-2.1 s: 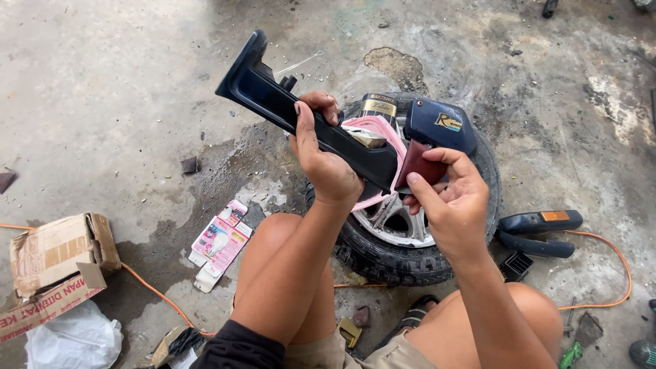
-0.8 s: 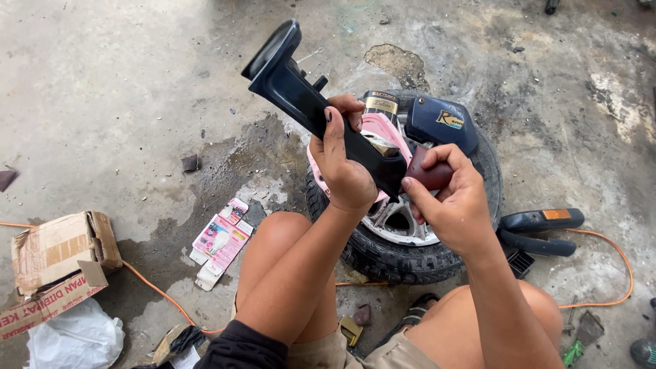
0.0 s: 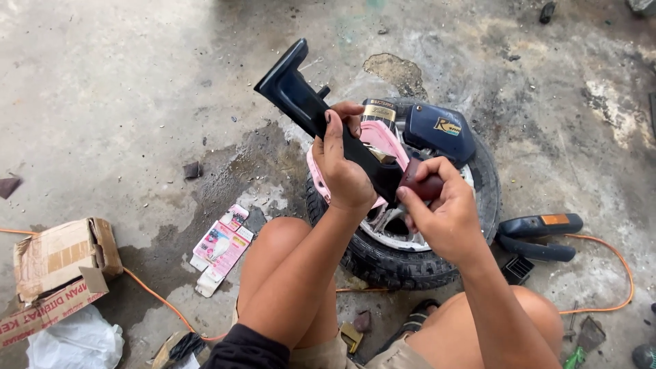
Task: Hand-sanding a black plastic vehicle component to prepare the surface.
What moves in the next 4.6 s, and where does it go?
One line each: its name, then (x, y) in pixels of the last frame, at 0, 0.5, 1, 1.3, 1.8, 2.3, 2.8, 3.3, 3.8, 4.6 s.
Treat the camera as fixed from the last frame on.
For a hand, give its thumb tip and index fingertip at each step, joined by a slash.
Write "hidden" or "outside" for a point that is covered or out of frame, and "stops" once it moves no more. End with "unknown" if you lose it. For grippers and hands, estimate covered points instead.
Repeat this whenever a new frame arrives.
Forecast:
black plastic vehicle part: (322, 123) (324, 126) (323, 125) (321, 120) (323, 124) (328, 137) (331, 144) (316, 135) (313, 132) (327, 135)
folded maroon sandpaper: (421, 182) (426, 178) (428, 177) (419, 182) (425, 178) (438, 173) (463, 182) (415, 210) (395, 223) (406, 210)
left hand: (329, 113)/(358, 112) (329, 115)/(358, 111) (326, 112)/(357, 109) (328, 108)/(359, 106) (330, 114)/(359, 112) (312, 116)/(346, 112) (294, 112)/(324, 107) (290, 107)/(322, 104) (301, 111)/(342, 112) (310, 110)/(355, 110)
right hand: (404, 190)/(415, 180) (408, 181)/(420, 176) (411, 180)/(424, 174) (401, 190)/(414, 181) (408, 183)/(419, 176) (419, 172)/(434, 172) (436, 193)/(470, 168) (413, 226)/(408, 205) (385, 216)/(383, 216) (401, 202)/(398, 205)

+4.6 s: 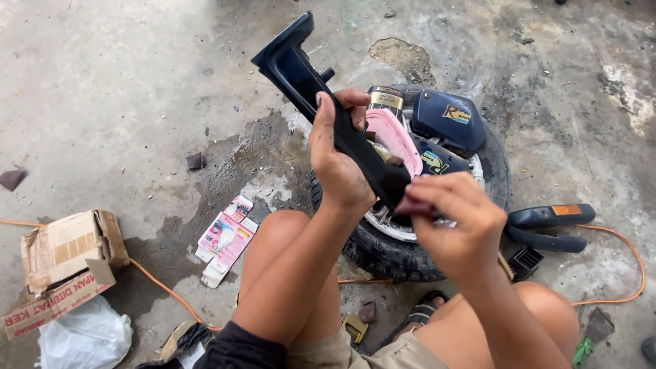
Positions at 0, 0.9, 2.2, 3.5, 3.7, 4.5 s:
black plastic vehicle part: (334, 123) (340, 141) (333, 135) (337, 138) stops
folded maroon sandpaper: (414, 202) (465, 188) (423, 195) (459, 195) (429, 211) (438, 187)
left hand: (317, 97)/(364, 97) (300, 94)/(333, 103) (318, 107)/(342, 123) (303, 96)/(342, 115) (312, 94)/(360, 117) (309, 99)/(349, 119)
right hand: (409, 194)/(406, 197) (449, 200)/(458, 184) (415, 199)/(412, 193) (452, 206)/(451, 192) (430, 214)/(423, 207) (433, 176)/(426, 190)

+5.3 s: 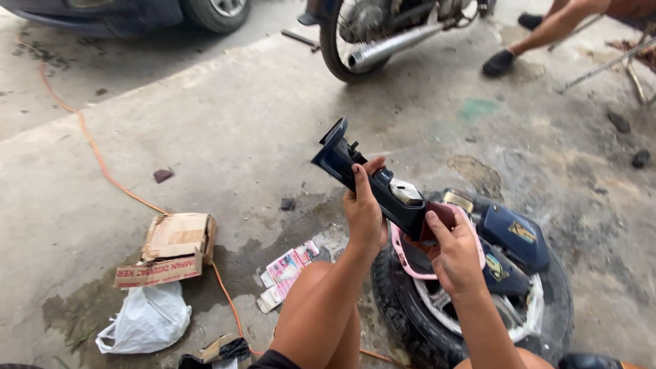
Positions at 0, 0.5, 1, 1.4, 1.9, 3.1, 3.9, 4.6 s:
black plastic vehicle part: (371, 184) (366, 208) (348, 201) (313, 167) (322, 170) (331, 161) stops
folded maroon sandpaper: (439, 218) (423, 216) (408, 218) (397, 171) (395, 161) (401, 169) stops
left hand: (357, 164)/(383, 158) (382, 208)/(373, 202) (368, 205)/(374, 201) (336, 151)/(326, 149) (352, 156)/(335, 154) (363, 152)/(350, 153) (366, 158)/(355, 159) (363, 157)/(361, 162)
right hand: (433, 211)/(433, 209) (414, 217)/(416, 207) (399, 220)/(397, 212) (384, 166)/(386, 171) (384, 160)/(387, 164) (390, 171)/(398, 171) (388, 170)/(392, 173) (392, 175)/(393, 175)

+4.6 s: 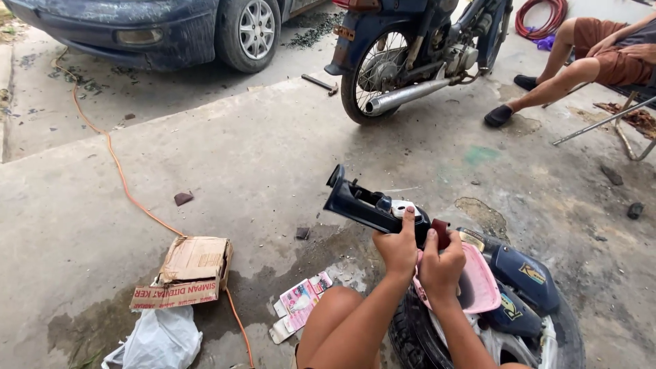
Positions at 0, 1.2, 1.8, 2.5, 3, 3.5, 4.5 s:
black plastic vehicle part: (377, 211) (369, 211) (376, 215) (392, 224) (397, 228) (435, 253) (525, 273)
folded maroon sandpaper: (440, 233) (454, 229) (446, 234) (463, 232) (449, 235) (503, 253) (582, 267)
left hand: (409, 211)/(405, 215) (381, 204)/(380, 201) (390, 210)/(391, 211) (402, 221)/(404, 218) (405, 229)/(405, 226) (408, 234)/(426, 247) (480, 244)/(496, 300)
right hand: (433, 233)/(434, 234) (449, 228)/(452, 230) (440, 232)/(444, 229) (454, 226)/(456, 231) (437, 231)/(454, 242) (494, 251)/(488, 248) (580, 263)/(579, 264)

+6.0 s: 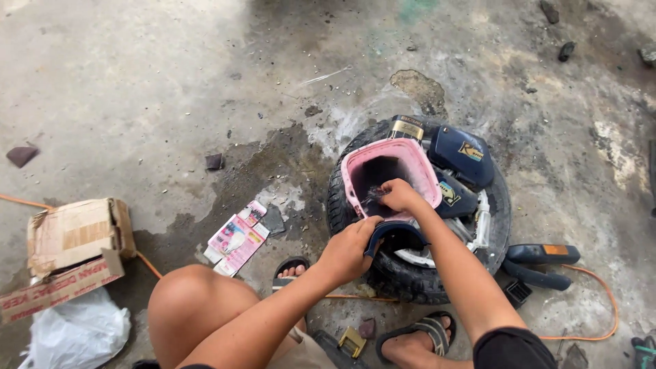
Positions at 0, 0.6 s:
black plastic vehicle part: (392, 236) (370, 224)
left hand: (377, 245)/(382, 217) (365, 240)/(373, 200)
right hand: (379, 202)/(379, 196) (393, 208)/(386, 198)

